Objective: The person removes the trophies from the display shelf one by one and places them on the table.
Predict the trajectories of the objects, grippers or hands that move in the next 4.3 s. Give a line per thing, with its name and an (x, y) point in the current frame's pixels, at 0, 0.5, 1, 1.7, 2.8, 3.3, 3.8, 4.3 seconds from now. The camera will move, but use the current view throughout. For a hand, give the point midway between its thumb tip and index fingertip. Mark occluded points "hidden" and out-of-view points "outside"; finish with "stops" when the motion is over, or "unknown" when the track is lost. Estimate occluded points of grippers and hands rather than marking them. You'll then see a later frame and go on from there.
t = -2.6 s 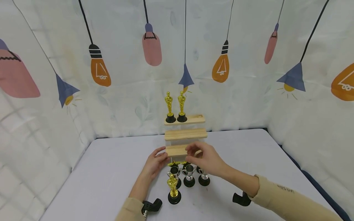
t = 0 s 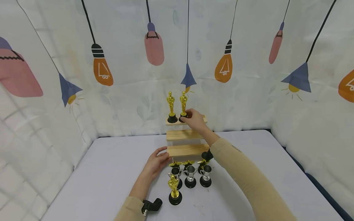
gold statuette trophy with black base: (184, 107) (184, 108) (183, 111) (185, 123) (194, 149) (196, 158) (197, 164) (199, 170)
right hand: (178, 115) (178, 115) (176, 119) (178, 131) (186, 160) (189, 170) (189, 175) (191, 179)

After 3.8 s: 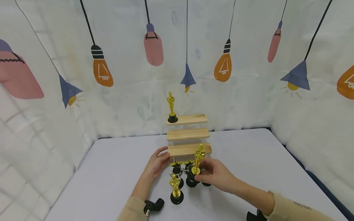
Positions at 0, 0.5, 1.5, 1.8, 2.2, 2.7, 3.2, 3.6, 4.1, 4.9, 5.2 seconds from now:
gold statuette trophy with black base: (197, 163) (199, 168) (195, 186) (194, 189) stops
right hand: (189, 174) (191, 178) (189, 196) (189, 198) (188, 200) (187, 198) (188, 199) (193, 198) (197, 187) (195, 165) (194, 165)

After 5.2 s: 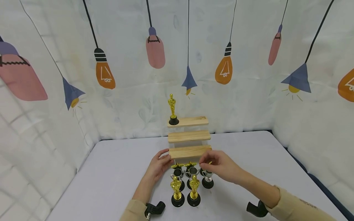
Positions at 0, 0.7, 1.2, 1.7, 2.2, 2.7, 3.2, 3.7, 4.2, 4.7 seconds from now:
right hand: (195, 167) (188, 157) (182, 140) (176, 127) (172, 118) (169, 118) stops

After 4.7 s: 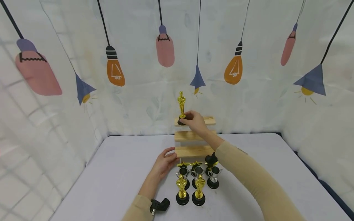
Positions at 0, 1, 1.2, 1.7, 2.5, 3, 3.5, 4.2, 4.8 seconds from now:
gold statuette trophy with black base: (182, 109) (194, 119) (195, 122) (197, 130) (203, 143) (205, 156) (209, 160) (221, 166) (229, 174)
right hand: (176, 118) (186, 129) (188, 132) (189, 141) (195, 156) (197, 168) (200, 173) (212, 177) (220, 184)

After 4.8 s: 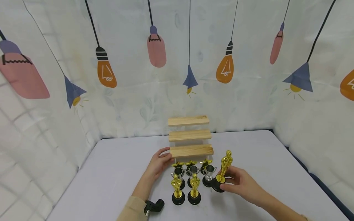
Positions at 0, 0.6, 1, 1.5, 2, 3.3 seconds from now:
gold statuette trophy with black base: (223, 172) (216, 180) (217, 182) (215, 185) stops
right hand: (214, 182) (210, 190) (210, 191) (210, 194) stops

